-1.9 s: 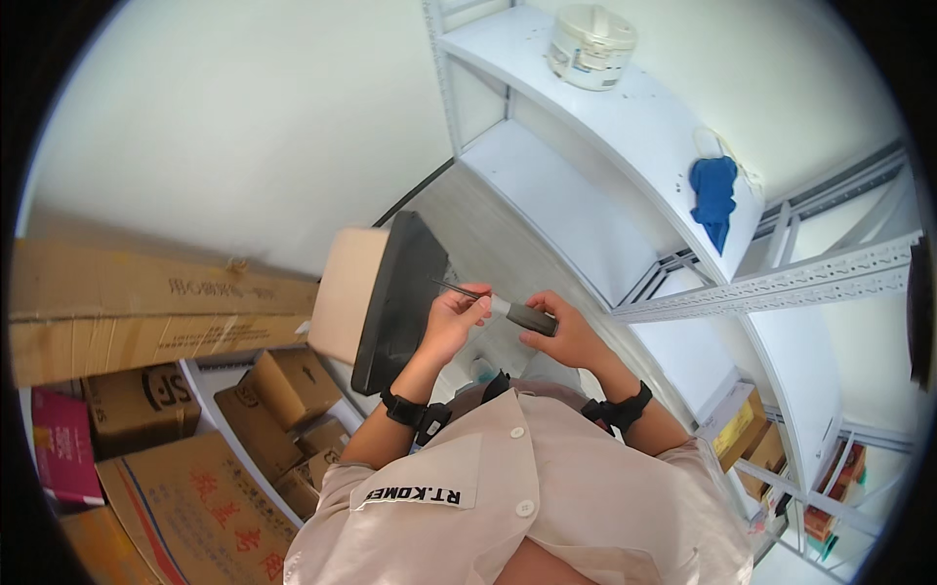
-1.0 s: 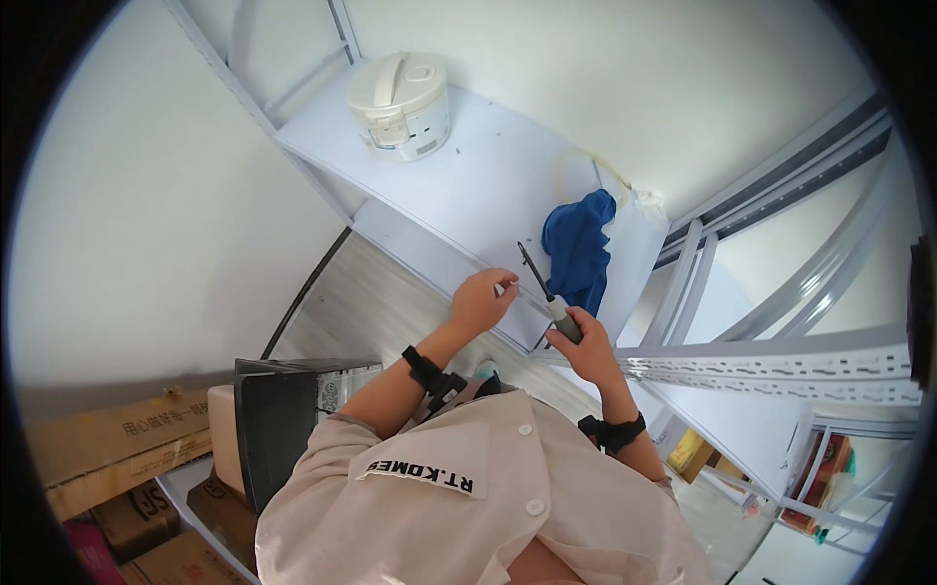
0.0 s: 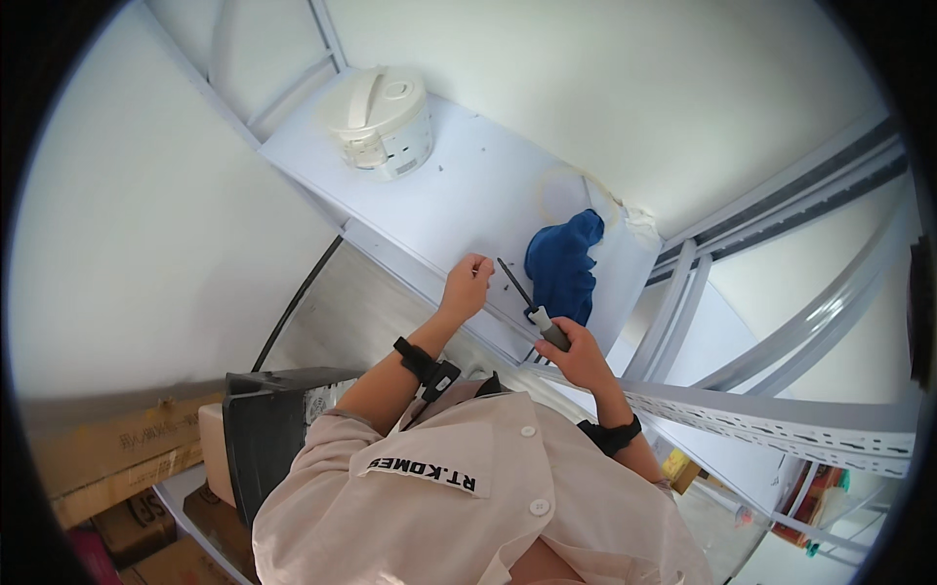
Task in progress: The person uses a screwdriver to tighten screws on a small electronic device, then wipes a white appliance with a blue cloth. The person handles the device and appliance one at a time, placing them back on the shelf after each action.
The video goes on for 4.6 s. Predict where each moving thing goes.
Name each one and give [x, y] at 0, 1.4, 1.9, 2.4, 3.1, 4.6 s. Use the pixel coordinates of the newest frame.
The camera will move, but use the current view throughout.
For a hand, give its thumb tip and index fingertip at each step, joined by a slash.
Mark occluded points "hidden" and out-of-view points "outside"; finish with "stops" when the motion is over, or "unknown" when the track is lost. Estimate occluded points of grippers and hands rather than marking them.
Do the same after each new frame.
gray-handled screwdriver: [540, 317] [335, 481] [319, 487] [315, 496] [315, 513] [304, 518]
small dark screw: [476, 272] [291, 483] [277, 491] [280, 491] hidden hidden
left hand: [488, 263]/[490, 267] [286, 484]/[289, 479] [273, 493]/[278, 486] [270, 492]/[278, 486] [274, 495]/[281, 491] [271, 511]/[278, 503]
right hand: [537, 345]/[543, 330] [349, 494]/[347, 479] [334, 499]/[326, 484] [327, 511]/[316, 495] [325, 531]/[315, 513] [319, 533]/[301, 517]

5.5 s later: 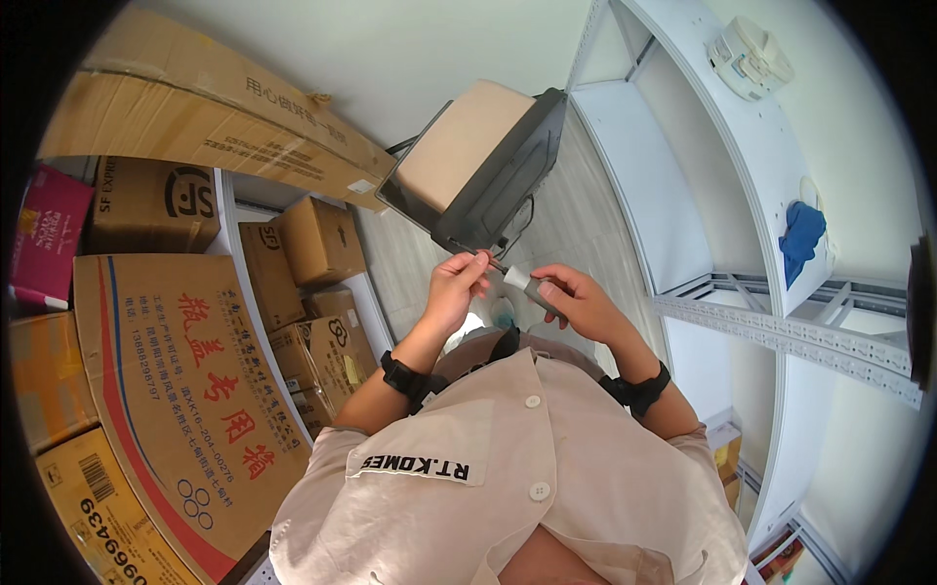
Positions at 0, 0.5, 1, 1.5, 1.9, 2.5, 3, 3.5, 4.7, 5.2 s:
gray-handled screwdriver: [517, 278] [513, 279] [509, 276] [512, 271] [512, 276] [512, 275] [512, 276] [520, 278] [631, 272] [770, 266]
left hand: [481, 255]/[491, 259] [479, 253]/[489, 255] [476, 252]/[486, 255] [475, 249]/[484, 257] [483, 255]/[492, 258] [482, 249]/[484, 268] [477, 249]/[488, 255] [467, 244]/[484, 250] [596, 230]/[595, 232] [762, 225]/[758, 225]
right hand: [543, 292]/[535, 280] [556, 282]/[542, 279] [550, 293]/[544, 281] [548, 300]/[550, 274] [547, 296]/[543, 283] [543, 296]/[542, 279] [544, 296]/[541, 285] [548, 308]/[550, 282] [634, 297]/[637, 284] [768, 282]/[768, 278]

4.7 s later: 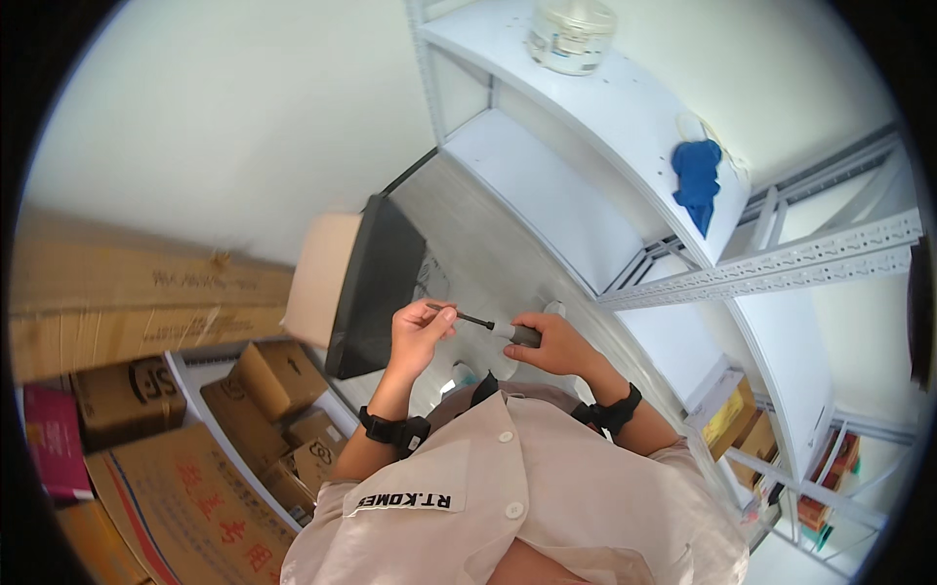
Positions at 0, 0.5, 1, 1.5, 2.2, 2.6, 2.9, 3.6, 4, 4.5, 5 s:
gray-handled screwdriver: [502, 329] [663, 235] [706, 225] [699, 219] [673, 204] [630, 218] [586, 251] [506, 356] [511, 365] [521, 355] [507, 359]
small dark screw: [657, 175] [657, 175] hidden hidden [629, 165] [571, 194] [514, 240] [430, 362] [431, 369] [444, 359] [433, 366]
left hand: [451, 309]/[454, 309] [634, 202]/[632, 203] [663, 182]/[657, 178] [655, 180]/[647, 178] [622, 159]/[627, 169] [558, 183]/[566, 191] [500, 231]/[510, 235] [418, 364]/[419, 358] [427, 374]/[425, 367] [434, 361]/[436, 355] [424, 368]/[425, 361]
right hand: [511, 352]/[516, 335] [665, 254]/[667, 247] [707, 237]/[709, 239] [702, 232]/[702, 233] [682, 221]/[678, 215] [643, 234]/[639, 226] [603, 269]/[601, 260] [524, 373]/[526, 361] [530, 384]/[527, 365] [541, 375]/[534, 350] [533, 371]/[522, 352]

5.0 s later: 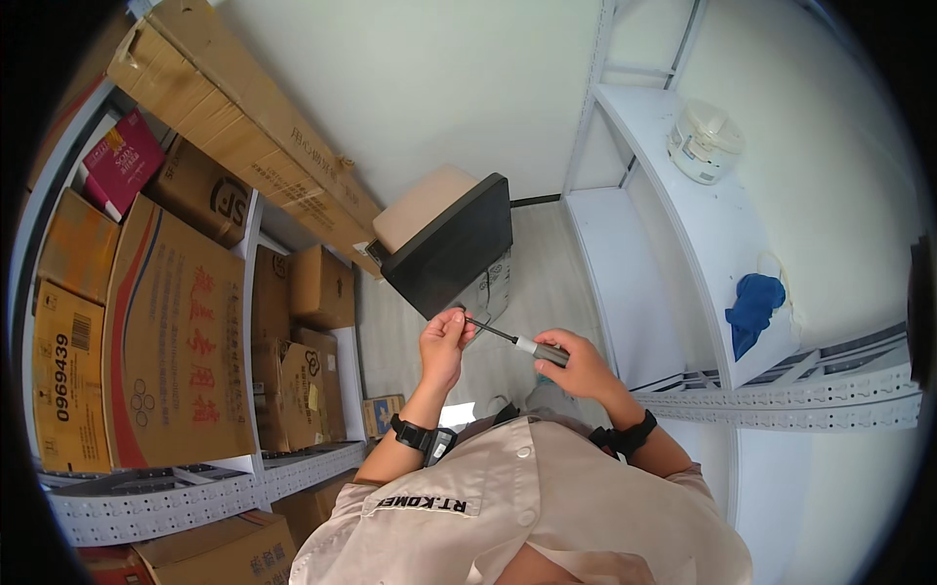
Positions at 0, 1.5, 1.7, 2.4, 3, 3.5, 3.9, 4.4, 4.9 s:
gray-handled screwdriver: [526, 345] [463, 348] [461, 346] [458, 342] stops
left hand: [458, 314]/[462, 311] [427, 312]/[429, 315] [426, 309]/[428, 313] [426, 308]/[428, 315] [425, 306]/[426, 314] [431, 314]/[436, 315] [432, 311]/[434, 316] [433, 311]/[435, 316] [424, 306]/[434, 311]
right hand: [541, 362]/[541, 343] [472, 357]/[471, 350] [468, 356]/[468, 347] [464, 352]/[465, 342] [463, 350]/[464, 341] [460, 351]/[469, 341] [469, 354]/[478, 343] [474, 343]/[481, 339] [481, 341]/[477, 348]

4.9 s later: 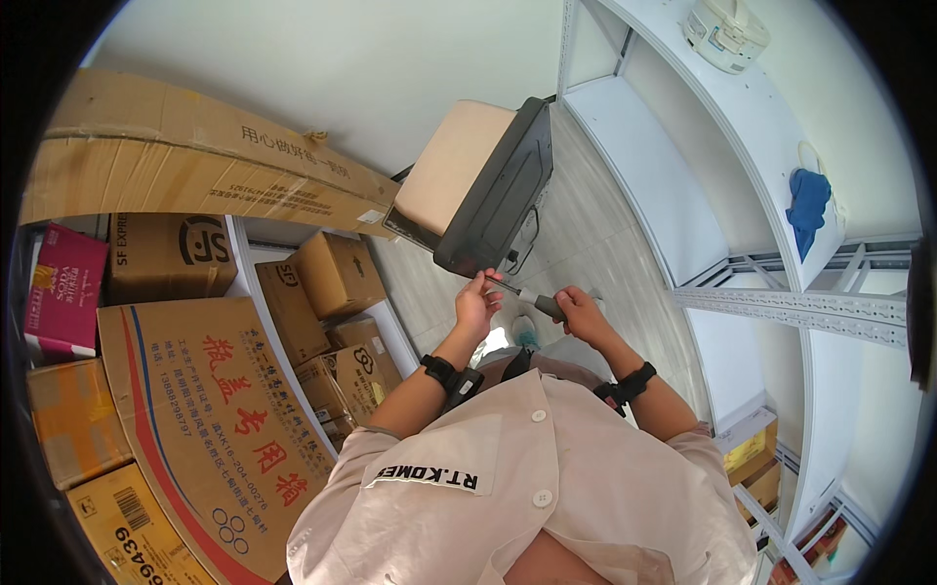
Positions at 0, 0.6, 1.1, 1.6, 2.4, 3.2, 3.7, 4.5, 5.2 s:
gray-handled screwdriver: [527, 295] [527, 296] [524, 296] [531, 300] [615, 282] [792, 232] [808, 233] [801, 222] [786, 220]
left hand: [480, 271]/[492, 273] [479, 273]/[492, 275] [477, 272]/[490, 274] [477, 274]/[490, 273] [562, 255]/[566, 262] [756, 184]/[755, 196] [781, 183]/[782, 177] [774, 182]/[771, 180] [763, 177]/[762, 186]
right hand: [559, 294]/[555, 302] [554, 297]/[549, 307] [548, 302]/[545, 308] [556, 303]/[551, 315] [637, 301]/[638, 294] [801, 251]/[796, 249] [816, 254]/[810, 251] [806, 241]/[803, 242] [794, 238]/[790, 233]

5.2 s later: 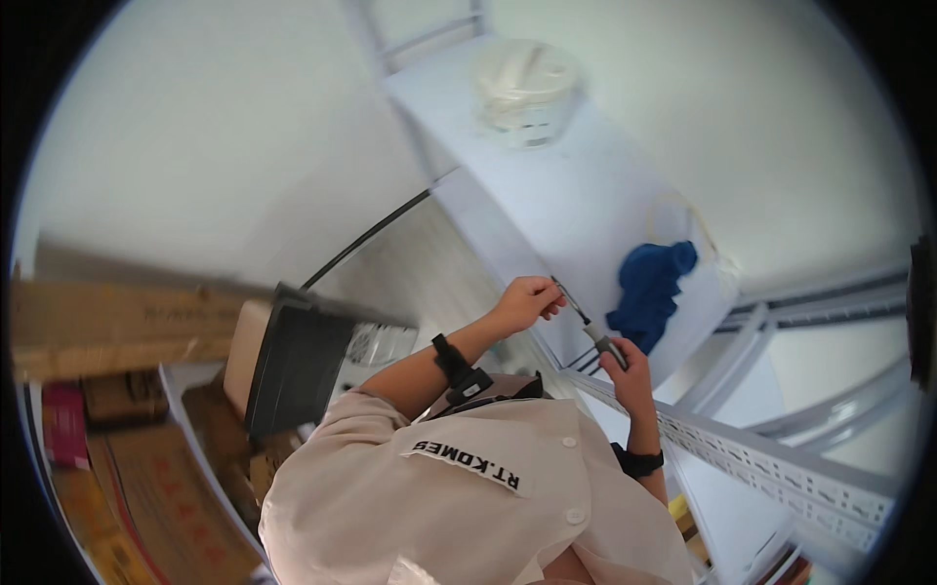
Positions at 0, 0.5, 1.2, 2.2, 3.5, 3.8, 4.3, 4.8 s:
gray-handled screwdriver: [594, 332] [525, 351] [497, 359] [465, 357] [349, 329] stops
small dark screw: hidden [459, 324] [432, 338] [404, 342] hidden hidden hidden hidden
left hand: [556, 288]/[559, 298] [450, 318]/[456, 320] [419, 330]/[430, 335] [392, 335]/[402, 342] [304, 313]/[316, 311] stops
right hand: [601, 355]/[604, 345] [546, 370]/[545, 355] [521, 375]/[517, 358] [486, 374]/[485, 358] [359, 350]/[368, 333] [354, 347]/[366, 335] [353, 340]/[361, 340] [349, 339]/[358, 344]

